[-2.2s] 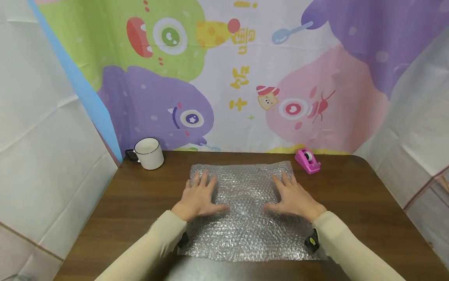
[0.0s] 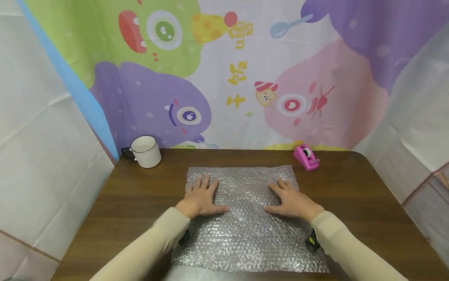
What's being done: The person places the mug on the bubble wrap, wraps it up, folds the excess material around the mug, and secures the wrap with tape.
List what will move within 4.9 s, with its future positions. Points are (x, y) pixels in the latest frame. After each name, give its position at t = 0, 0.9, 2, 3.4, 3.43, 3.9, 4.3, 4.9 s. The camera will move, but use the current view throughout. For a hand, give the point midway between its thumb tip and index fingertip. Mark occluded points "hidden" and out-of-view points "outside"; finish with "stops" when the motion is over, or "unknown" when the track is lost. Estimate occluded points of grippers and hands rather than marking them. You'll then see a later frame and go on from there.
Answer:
right hand: (263, 193) (266, 174) (265, 176) stops

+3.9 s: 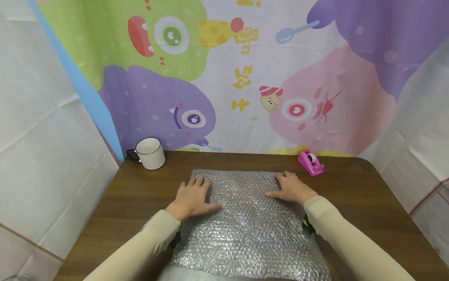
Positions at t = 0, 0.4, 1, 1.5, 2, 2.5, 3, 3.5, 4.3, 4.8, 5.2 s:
left hand: (215, 189) (206, 184) (195, 174) (182, 164) (166, 151) (147, 144) (137, 141) (137, 142) (136, 148) (137, 153) (136, 155)

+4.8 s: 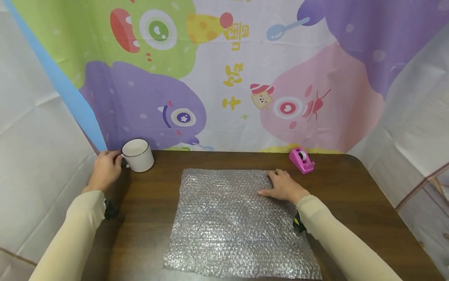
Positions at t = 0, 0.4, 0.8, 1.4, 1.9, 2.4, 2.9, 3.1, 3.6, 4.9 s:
white mug with black handle: (138, 155) (137, 156) (137, 156) (137, 157) (136, 158) (137, 159) (144, 161) (148, 162) (156, 166) (179, 170)
left hand: (124, 153) (123, 155) (124, 157) (125, 162) (125, 164) (127, 165) (131, 165) (135, 166) (141, 169) (162, 172)

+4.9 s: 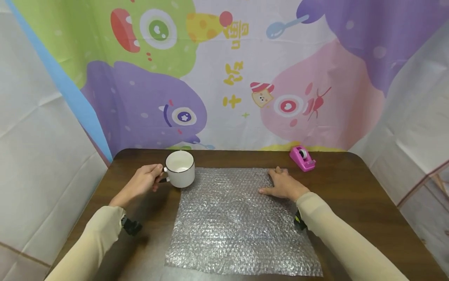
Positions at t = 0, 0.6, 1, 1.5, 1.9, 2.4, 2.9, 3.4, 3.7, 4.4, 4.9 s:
white mug with black handle: (180, 169) (196, 172) (205, 176) (210, 180) (214, 183) (220, 188) (227, 190) (230, 191) (233, 193) (238, 199) (239, 199)
left hand: (163, 171) (178, 173) (185, 176) (190, 180) (194, 182) (200, 186) (207, 188) (209, 189) (212, 191) (216, 194) (217, 195)

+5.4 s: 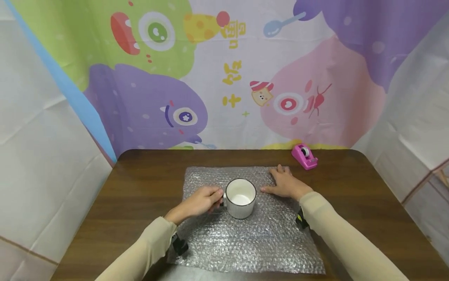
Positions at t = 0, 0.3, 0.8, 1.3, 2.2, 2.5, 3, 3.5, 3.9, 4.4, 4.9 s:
left hand: (220, 194) (221, 195) (222, 195) (215, 181) (208, 169) (205, 166) (201, 167) (198, 166) stops

